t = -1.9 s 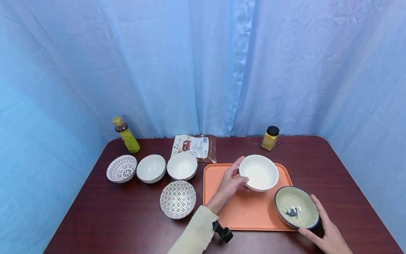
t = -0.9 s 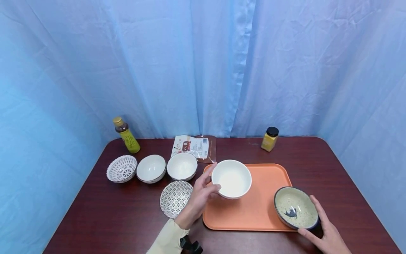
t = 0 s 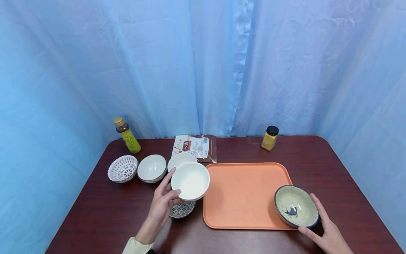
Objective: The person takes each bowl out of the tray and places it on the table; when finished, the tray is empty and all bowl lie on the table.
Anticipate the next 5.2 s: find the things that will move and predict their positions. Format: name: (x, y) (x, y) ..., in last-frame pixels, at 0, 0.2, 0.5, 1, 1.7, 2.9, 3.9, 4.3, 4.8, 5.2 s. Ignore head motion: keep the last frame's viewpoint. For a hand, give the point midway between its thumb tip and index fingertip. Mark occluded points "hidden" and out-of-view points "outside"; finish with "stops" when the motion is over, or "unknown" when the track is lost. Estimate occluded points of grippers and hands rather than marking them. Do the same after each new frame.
plain white bowl: (190, 182) (182, 182) (170, 182) (148, 185) (137, 198) (143, 200) stops
left hand: (181, 178) (172, 179) (160, 181) (139, 185) (129, 199) (133, 201) (116, 195) (142, 185) (168, 177) (191, 174)

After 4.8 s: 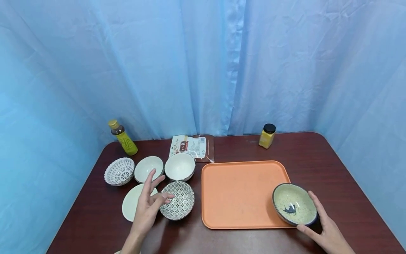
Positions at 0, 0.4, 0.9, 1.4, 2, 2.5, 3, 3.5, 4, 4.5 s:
green bowl with blue rim and fish design: (295, 205) (295, 205) (296, 205) (296, 205) (295, 205) (296, 205) (295, 205) (280, 199) (263, 194) (247, 187)
left hand: (164, 179) (188, 175) (220, 177) (250, 180) (273, 188) (281, 191) (284, 192) (269, 188) (253, 184) (236, 179)
right hand: (305, 202) (306, 203) (306, 202) (306, 203) (306, 203) (307, 204) (308, 204) (301, 206) (300, 204) (296, 207)

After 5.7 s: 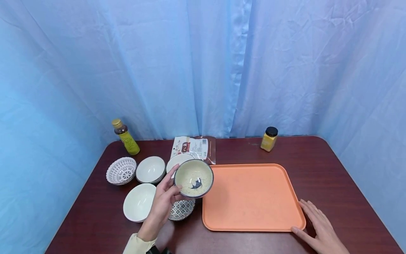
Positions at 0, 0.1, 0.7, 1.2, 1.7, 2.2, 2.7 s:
green bowl with blue rim and fish design: (193, 179) (190, 179) (159, 183) (136, 184) (110, 191) (102, 200) (106, 203)
left hand: (183, 174) (179, 175) (149, 180) (125, 183) (100, 192) (91, 203) (96, 206)

